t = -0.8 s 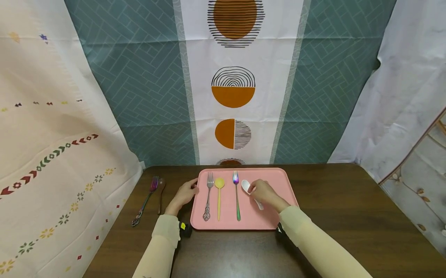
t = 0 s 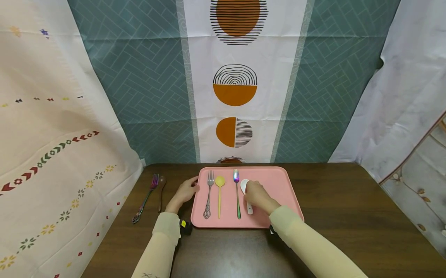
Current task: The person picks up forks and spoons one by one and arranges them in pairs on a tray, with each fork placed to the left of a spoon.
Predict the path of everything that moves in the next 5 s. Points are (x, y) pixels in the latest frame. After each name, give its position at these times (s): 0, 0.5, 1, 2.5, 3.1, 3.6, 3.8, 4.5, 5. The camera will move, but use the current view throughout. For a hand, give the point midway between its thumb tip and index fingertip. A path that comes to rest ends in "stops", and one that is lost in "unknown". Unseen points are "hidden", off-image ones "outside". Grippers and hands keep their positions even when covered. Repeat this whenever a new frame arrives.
right hand: (245, 198) (245, 200) (244, 197) (285, 173) (289, 178) (288, 184) stops

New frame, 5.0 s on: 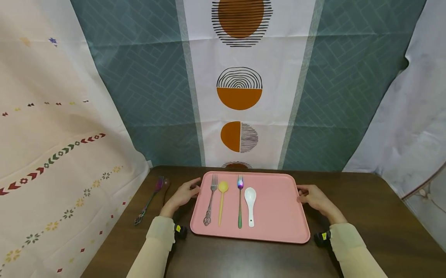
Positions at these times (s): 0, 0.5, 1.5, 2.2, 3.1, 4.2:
ornate purple fork: (151, 200) (151, 200) (154, 193) (153, 194) (153, 193) (169, 188)
left hand: (197, 184) (184, 183) (150, 189) (151, 193) (151, 191) (170, 182)

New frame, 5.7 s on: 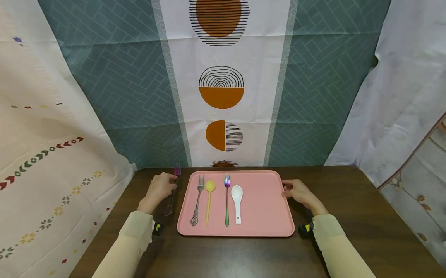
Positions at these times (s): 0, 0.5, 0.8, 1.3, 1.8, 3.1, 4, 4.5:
ornate purple fork: (174, 188) (182, 189) (187, 189) (198, 185) (206, 187) (232, 190) (250, 195) (254, 198)
left hand: (174, 182) (183, 180) (188, 180) (199, 178) (207, 180) (233, 184) (249, 191) (251, 194)

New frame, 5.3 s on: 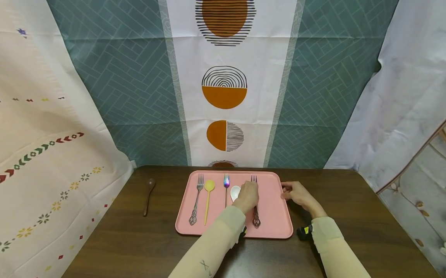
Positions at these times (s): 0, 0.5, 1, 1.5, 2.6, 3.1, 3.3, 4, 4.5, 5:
left hand: (252, 193) (253, 194) (253, 195) (250, 187) (224, 178) (206, 177) (201, 176) (185, 176) (167, 178) (153, 180)

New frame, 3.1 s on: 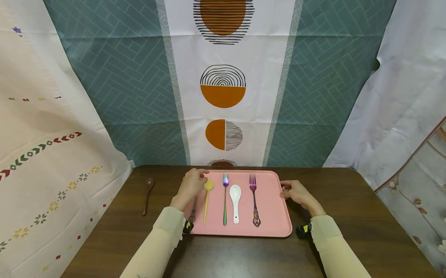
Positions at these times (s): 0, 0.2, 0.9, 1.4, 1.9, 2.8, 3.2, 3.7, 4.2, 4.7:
dark wooden spoon: (147, 195) (147, 195) (147, 195) hidden hidden (147, 194) (147, 194) (147, 193) (147, 193) (153, 187)
left hand: (205, 176) (200, 175) (184, 176) (166, 177) (152, 179) (145, 191) (145, 191) (146, 192) (146, 192) (153, 185)

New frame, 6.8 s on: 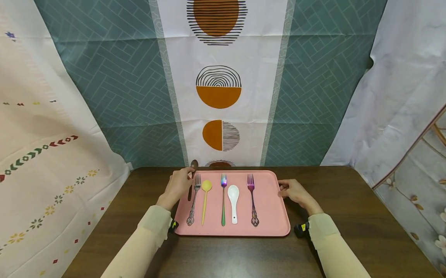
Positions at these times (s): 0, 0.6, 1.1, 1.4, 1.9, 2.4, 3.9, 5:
dark wooden spoon: (192, 180) (203, 181) (214, 183) (220, 184) (233, 187) (244, 190) (260, 201) (263, 202)
left hand: (191, 175) (203, 177) (215, 178) (221, 180) (235, 182) (246, 186) (260, 200) (261, 200)

